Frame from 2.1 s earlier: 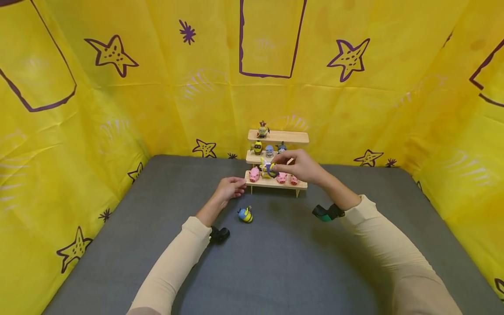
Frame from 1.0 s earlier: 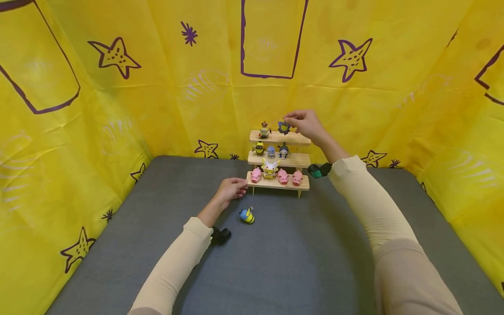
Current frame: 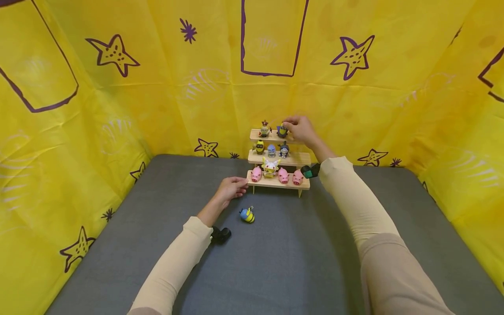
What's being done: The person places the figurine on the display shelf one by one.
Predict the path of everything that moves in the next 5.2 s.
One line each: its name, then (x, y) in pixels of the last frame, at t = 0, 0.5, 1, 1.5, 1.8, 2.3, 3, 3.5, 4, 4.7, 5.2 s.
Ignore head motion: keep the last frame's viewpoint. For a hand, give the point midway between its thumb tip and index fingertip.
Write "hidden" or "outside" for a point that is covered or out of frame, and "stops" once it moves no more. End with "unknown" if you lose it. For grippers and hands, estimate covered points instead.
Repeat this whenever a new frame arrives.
yellow and blue striped bee figurine: (247, 214) (247, 214) (247, 214) (247, 214) (247, 214) (247, 215) (245, 213) hidden hidden (252, 210) (261, 187)
right hand: (281, 122) (288, 117) (285, 129) (263, 172) (251, 199) (247, 222) (245, 219) (243, 215) (246, 214) (252, 210) (258, 189)

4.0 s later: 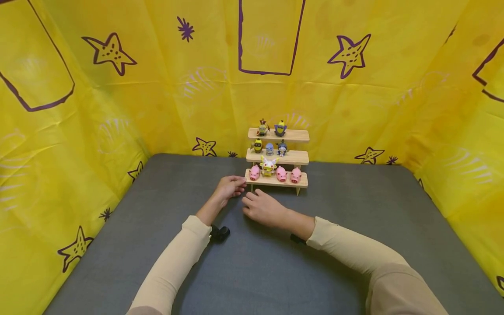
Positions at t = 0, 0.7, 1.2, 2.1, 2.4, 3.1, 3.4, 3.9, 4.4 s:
yellow and blue striped bee figurine: hidden (250, 209) (259, 185) (287, 138) (294, 132) (292, 163) stops
right hand: (245, 212) (250, 208) (256, 187) (287, 137) (291, 131) (297, 140) (290, 161) (289, 169) (287, 166)

